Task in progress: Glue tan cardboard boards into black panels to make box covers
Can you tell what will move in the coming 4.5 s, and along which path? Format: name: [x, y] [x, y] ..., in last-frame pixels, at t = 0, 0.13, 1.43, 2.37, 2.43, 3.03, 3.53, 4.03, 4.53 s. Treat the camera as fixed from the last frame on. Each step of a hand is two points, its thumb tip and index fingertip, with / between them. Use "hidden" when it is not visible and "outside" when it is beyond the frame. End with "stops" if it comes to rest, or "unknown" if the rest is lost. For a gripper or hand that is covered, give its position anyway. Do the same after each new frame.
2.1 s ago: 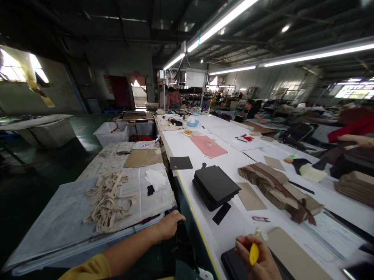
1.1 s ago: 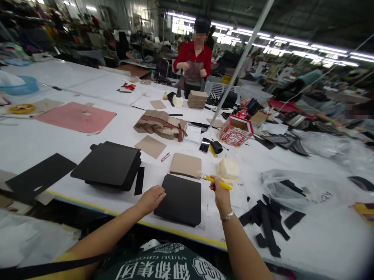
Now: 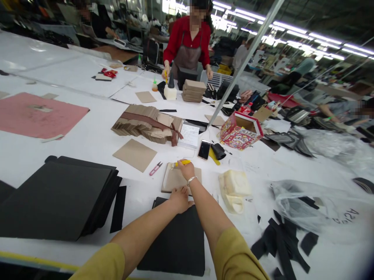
yellow glue brush: [182, 163] [185, 164] [196, 214] [169, 210] [172, 211] [206, 251] outside outside outside
tan cardboard board: [178, 178] [178, 178] [178, 178] [178, 178] [178, 178] [178, 178] [178, 178] [185, 180] [171, 162]
left hand: [195, 201]/[191, 191] [195, 202]/[191, 191] outside/[192, 271] [175, 275]/[182, 262] [175, 275]/[181, 261] [175, 278]/[184, 263] [193, 225]/[191, 220] [189, 199]/[191, 189] [168, 177]/[165, 171]
right hand: [179, 162]/[178, 164] [184, 161]/[183, 163] [196, 211]/[192, 209] [170, 210]/[167, 211] [172, 210]/[170, 211] [204, 260]/[200, 252] outside/[253, 279] outside outside

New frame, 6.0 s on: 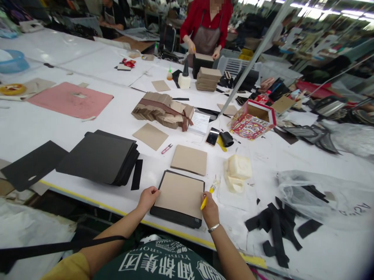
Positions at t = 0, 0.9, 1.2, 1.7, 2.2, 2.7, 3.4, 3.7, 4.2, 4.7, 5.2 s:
yellow glue brush: [207, 197] [206, 196] [204, 195] [205, 194] [212, 191] [192, 189] [180, 178] [207, 187] [192, 187] [203, 194] [253, 231]
left hand: [159, 190]/[158, 195] [161, 191]/[158, 195] [160, 190]/[158, 195] [159, 190]/[156, 194] [161, 190]/[157, 187] [176, 201]/[179, 187] [179, 214]/[185, 202] [178, 214]/[185, 203] stops
right hand: [202, 196]/[203, 194] [202, 196]/[202, 195] [201, 195]/[202, 194] [200, 195]/[201, 193] [202, 193]/[207, 190] [187, 192]/[187, 187] [177, 175]/[176, 175] [204, 184]/[203, 185] [187, 185]/[185, 184] [204, 196]/[201, 189] [252, 234]/[250, 228]

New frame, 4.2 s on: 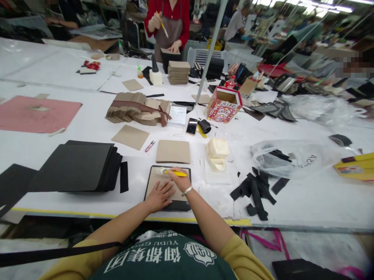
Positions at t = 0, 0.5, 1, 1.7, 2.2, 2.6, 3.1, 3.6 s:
yellow glue brush: [174, 173] [185, 177] [236, 198] [205, 189] [197, 178] [190, 171] stops
black fabric strip: hidden hidden [242, 191] [187, 198] [170, 179] [167, 170] stops
left hand: [169, 201]/[174, 191] [168, 201]/[173, 191] [169, 202]/[174, 193] [189, 201]/[187, 203] [156, 181]/[153, 184] [153, 169]/[150, 174] stops
right hand: [169, 172]/[168, 172] [186, 178]/[183, 173] [235, 201]/[233, 197] [196, 192]/[200, 188] [190, 177]/[195, 174] [185, 170]/[188, 168] stops

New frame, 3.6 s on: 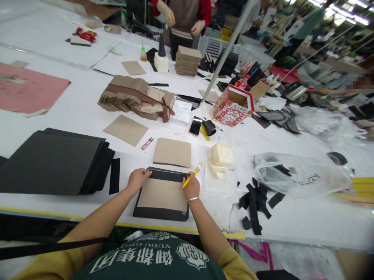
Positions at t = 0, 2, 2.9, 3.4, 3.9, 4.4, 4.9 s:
yellow glue brush: [191, 177] [199, 208] [241, 189] [228, 185] [244, 187] [168, 152] [172, 137]
black fabric strip: [168, 176] [181, 186] hidden hidden hidden hidden hidden
black panel: [50, 161] [137, 176] [165, 198] stops
left hand: [151, 172]/[146, 177] [95, 193]/[98, 187] [139, 195]/[135, 190] unknown
right hand: [187, 179]/[189, 174] [193, 205]/[193, 201] [240, 187]/[234, 185] [229, 183]/[226, 180] [238, 181]/[235, 183] [166, 151]/[165, 152] [171, 137]/[170, 138]

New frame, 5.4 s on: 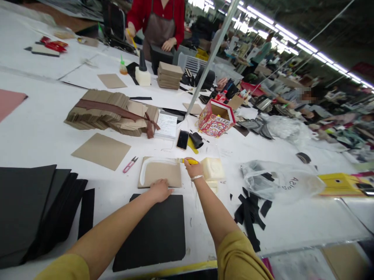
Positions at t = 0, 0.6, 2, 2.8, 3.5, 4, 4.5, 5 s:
yellow glue brush: [188, 161] [202, 191] [208, 222] [191, 228] [189, 227] [187, 224] stops
tan cardboard board: [160, 172] [160, 172] [157, 187] [155, 220] stops
left hand: [172, 189]/[169, 186] [165, 187]/[169, 178] [103, 223]/[105, 210] [119, 240]/[122, 239] [123, 237]/[121, 240] [123, 235]/[122, 238] [122, 235]/[120, 237] [123, 236]/[117, 240]
right hand: [186, 161]/[184, 161] [200, 188]/[196, 188] [195, 222]/[200, 215] [183, 231]/[185, 228] [183, 228]/[184, 224] [182, 225]/[183, 221] stops

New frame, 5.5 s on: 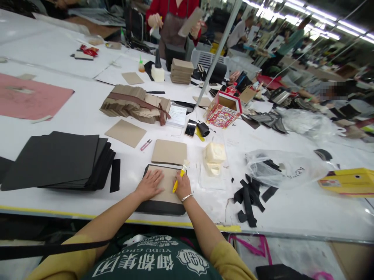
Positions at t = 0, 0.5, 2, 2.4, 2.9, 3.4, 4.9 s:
yellow glue brush: [179, 178] [167, 168] [244, 218] [227, 206] [203, 192] [193, 187] [191, 175]
black fabric strip: hidden hidden [231, 248] [209, 200] [182, 196] [169, 178] [166, 177]
left hand: [164, 188]/[165, 174] [160, 197]/[164, 186] [160, 199]/[163, 188] [173, 199]/[173, 183] [182, 192]/[178, 196] [158, 171]/[157, 173] [152, 173]/[150, 179]
right hand: [176, 180]/[175, 177] [166, 164]/[165, 167] [241, 219]/[241, 215] [217, 204]/[221, 200] [190, 195]/[195, 187] [185, 186]/[188, 185] [183, 177]/[186, 175]

